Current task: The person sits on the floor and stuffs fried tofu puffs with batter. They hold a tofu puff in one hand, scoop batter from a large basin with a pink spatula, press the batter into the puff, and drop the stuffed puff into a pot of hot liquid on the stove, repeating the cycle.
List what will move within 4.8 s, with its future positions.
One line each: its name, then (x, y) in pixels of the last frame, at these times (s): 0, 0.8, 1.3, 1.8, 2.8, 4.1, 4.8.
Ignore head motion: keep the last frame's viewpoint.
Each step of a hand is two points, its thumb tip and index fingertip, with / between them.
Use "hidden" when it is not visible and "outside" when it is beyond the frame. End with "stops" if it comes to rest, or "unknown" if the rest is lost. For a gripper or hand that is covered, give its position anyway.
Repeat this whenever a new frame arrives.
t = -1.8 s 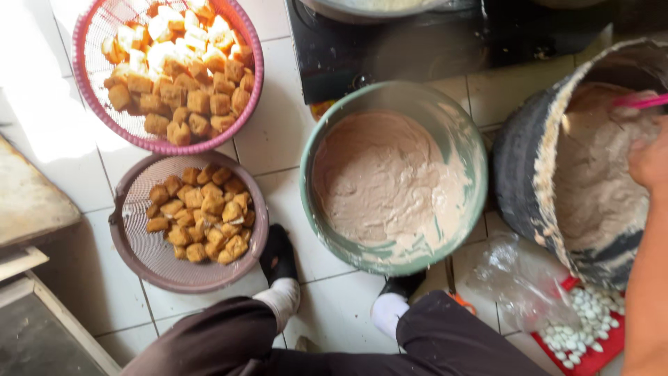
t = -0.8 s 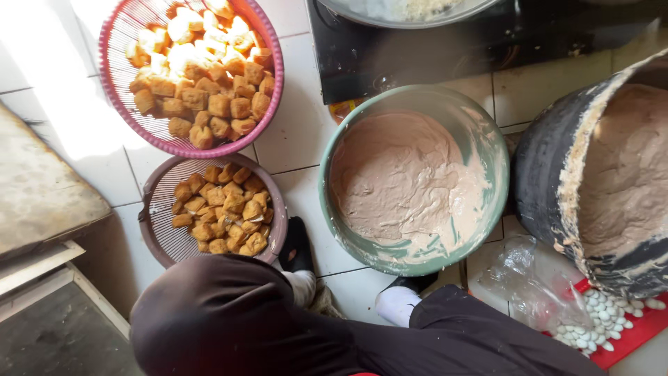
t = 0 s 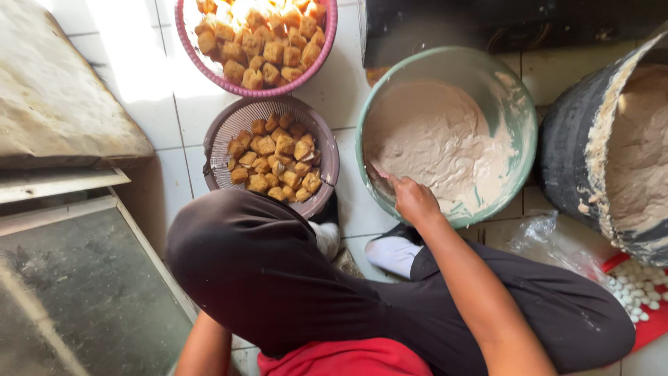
pink spatula: (382, 172) (418, 148) (468, 140) (517, 135) (463, 144) (499, 123) (520, 136)
fried tofu puff: hidden hidden hidden (459, 166) (426, 117) (435, 4) outside
left hand: (250, 241)/(262, 242) (304, 132)/(294, 134) (311, 125)/(305, 122) (464, 177)/(446, 161) (422, 129)/(410, 115) (423, 31)/outside (272, 73)/(267, 54)
right hand: (400, 190)/(391, 177) (437, 179)/(427, 174) (464, 172)/(452, 171) (486, 170)/(481, 167) (476, 165)/(451, 165) (507, 158)/(495, 145) (526, 163)/(492, 160)

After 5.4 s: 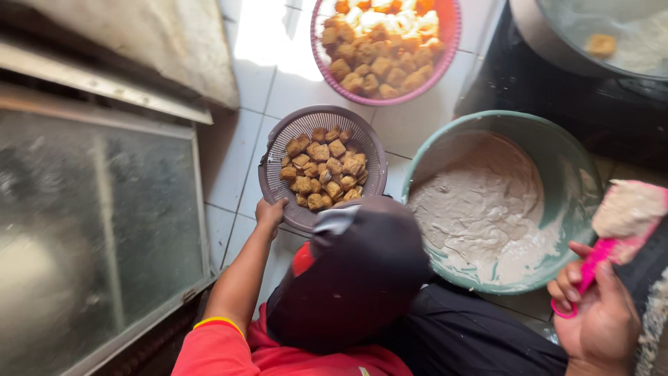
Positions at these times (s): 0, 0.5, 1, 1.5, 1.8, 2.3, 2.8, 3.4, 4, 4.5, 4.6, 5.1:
pink spatula: (614, 238) (619, 256) (614, 258) (609, 205) (574, 183) (573, 190) (558, 266) (561, 279) (418, 235) (558, 234) (579, 245) (582, 257)
mauve-brown colander basket of tofu puffs: (323, 169) (263, 234) (249, 236) (271, 260) (270, 302) outside hidden hidden hidden hidden hidden hidden
fried tofu puff: hidden hidden hidden hidden hidden hidden hidden hidden (350, 74) (551, 236) (555, 262) (530, 259)
left hand: (287, 197)/(280, 196) (259, 276)/(227, 294) (272, 203)/(254, 186) (261, 292)/(252, 301) (267, 340)/(265, 356) outside (270, 227)/(282, 225) (368, 106)/(354, 89) (351, 73)/(345, 74) (496, 238)/(529, 245) (505, 270)/(534, 283) (522, 242)/(522, 246)
right hand: (609, 264)/(576, 255) (604, 277)/(580, 266) (595, 279)/(577, 267) (598, 228)/(581, 222) (569, 203)/(554, 201) (567, 212)/(553, 208) (548, 280)/(532, 265) (545, 300)/(530, 284) (431, 252)/(427, 249) (533, 260)/(521, 253) (549, 267)/(538, 259) (537, 271)/(536, 265)

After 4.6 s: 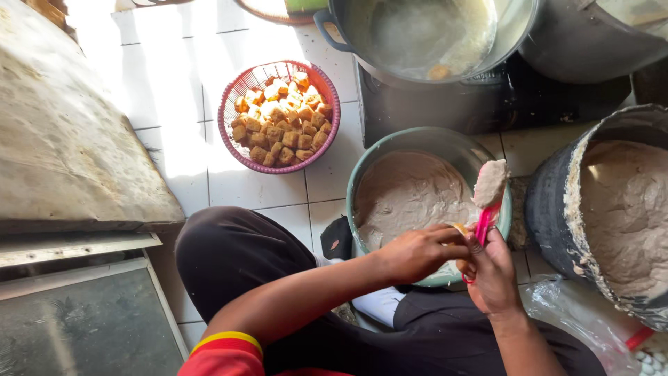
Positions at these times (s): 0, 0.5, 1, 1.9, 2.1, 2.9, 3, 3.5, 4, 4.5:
pink spatula: (486, 209) (494, 217) (463, 225) (477, 216) (483, 215) (484, 224) (479, 220) (481, 222) (484, 219) (473, 218)
fried tofu puff: (459, 231) (451, 242) (438, 199) (407, 72) (402, 70) (378, 61) stops
fried tofu puff: hidden hidden hidden hidden hidden (321, 114) (377, 139) (440, 240) (436, 215) (452, 198)
left hand: (445, 255)/(469, 254) (448, 226)/(453, 229) (431, 216)/(435, 193) (411, 72)/(408, 64) (396, 68)/(388, 45) (325, 129)/(319, 111) (373, 154)/(376, 138) (454, 248)/(447, 218) (435, 214)/(436, 216) (447, 221)/(440, 174)
right hand: (476, 236)/(468, 233) (472, 243)/(470, 239) (473, 239)/(471, 227) (483, 241)/(482, 229) (486, 241)/(478, 228) (472, 245)/(455, 247) (460, 244)/(452, 247) (447, 249)/(452, 245) (473, 243)/(455, 246) (479, 237)/(477, 224)

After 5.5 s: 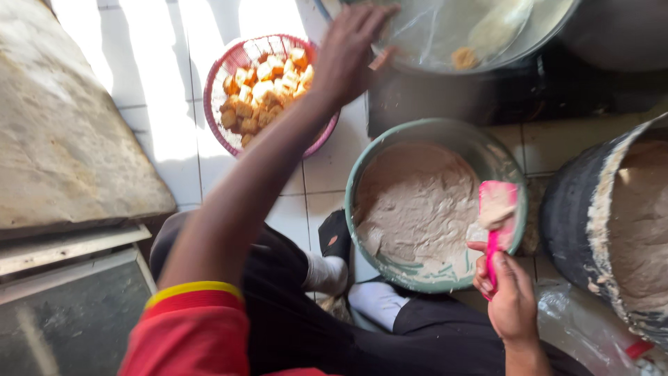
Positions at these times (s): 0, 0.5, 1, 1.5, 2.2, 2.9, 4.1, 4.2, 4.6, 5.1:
pink spatula: (495, 228) (547, 209) (507, 225) (481, 186) (388, 176) hidden (343, 217) (342, 222) (333, 212) (346, 218)
pink colander basket of tofu puffs: (269, 96) (269, 96) (270, 119) (239, 122) (228, 124) (183, 108) (178, 107) (176, 106) (171, 96) (178, 99)
green basin of batter: (436, 205) (448, 202) (418, 207) (378, 200) (366, 206) (370, 206) (321, 161) (319, 161) (310, 163) (310, 163)
left hand: (386, 52)/(387, 11) (283, 170)/(277, 138) (247, 180)/(256, 173) (215, 181)/(220, 163) (269, 213)/(272, 173) (228, 174)/(238, 149) (205, 151)/(206, 146) (208, 148)/(204, 140) (176, 137)/(175, 142) (199, 148)/(204, 145)
right hand: (497, 253)/(472, 246) (513, 229)/(535, 231) (472, 248)/(482, 239) (452, 208)/(467, 198) (403, 184)/(400, 176) (366, 160)/(363, 157) (361, 219)/(364, 219) (360, 229)/(357, 228) (355, 224)/(352, 223) (363, 231)/(361, 227)

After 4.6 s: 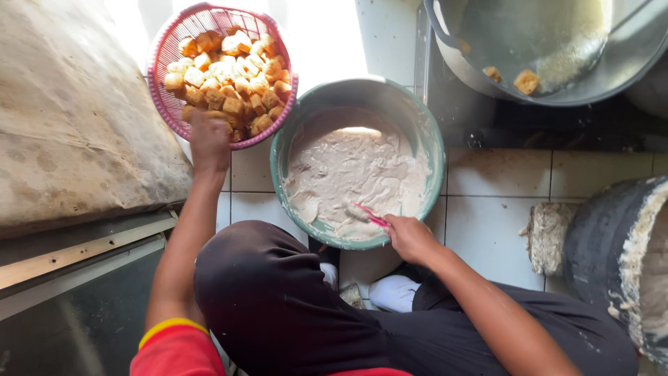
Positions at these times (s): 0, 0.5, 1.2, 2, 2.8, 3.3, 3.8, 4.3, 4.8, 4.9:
pink spatula: (367, 215) (382, 223) (398, 223) (356, 223) (365, 224) (378, 197) (431, 185) (431, 176) (436, 175) (445, 174)
pink colander basket of tofu puffs: (222, 76) (222, 79) (197, 101) (333, 53) (497, 225) (508, 217) stops
fried tofu puff: hidden hidden hidden hidden hidden (461, 225) (416, 214) (409, 211) (412, 159) (417, 167)
left hand: (216, 119)/(213, 125) (233, 132)/(237, 130) (206, 164)/(209, 158) (247, 149)/(250, 149) (452, 242)/(451, 242) (474, 227)/(451, 203) (400, 197)/(414, 190) (405, 200)/(406, 202) (406, 172)/(405, 162) (408, 184)/(408, 161)
right hand: (390, 230)/(385, 228) (399, 238)/(394, 233) (406, 244)/(398, 238) (361, 238)/(358, 231) (365, 236)/(364, 225) (378, 210)/(374, 210) (415, 224)/(420, 213) (431, 203)/(426, 202) (463, 200)/(455, 185) (468, 196)/(465, 180)

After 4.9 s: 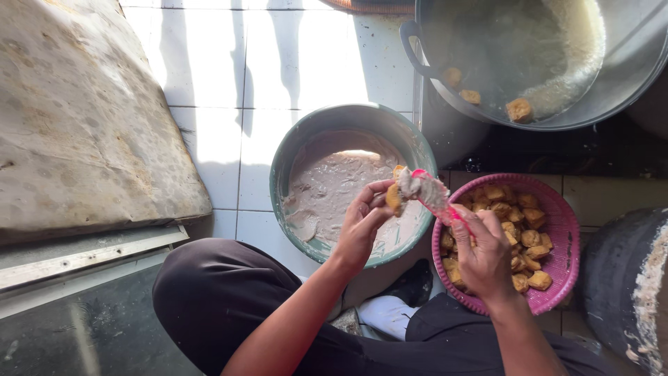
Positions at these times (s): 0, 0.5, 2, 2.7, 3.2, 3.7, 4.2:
pink spatula: (433, 198) (426, 214) (477, 207) (442, 221) (426, 214) (436, 212) (425, 212)
fried tofu puff: (397, 191) (391, 197) hidden hidden (456, 57) stops
fried tofu puff: hidden hidden hidden (412, 255) (408, 245) (389, 218) (397, 207)
left hand: (393, 208)/(395, 186) (398, 201)/(394, 184) (421, 236)/(424, 231) (405, 248)/(413, 250) (408, 248)/(407, 240) (383, 214)/(389, 217) (396, 234)/(390, 190)
right hand: (455, 221)/(453, 205) (450, 231)/(450, 214) (494, 233)/(466, 235) (435, 252)/(432, 246) (415, 250)/(418, 243) (436, 236)/(421, 242) (441, 232)/(438, 213)

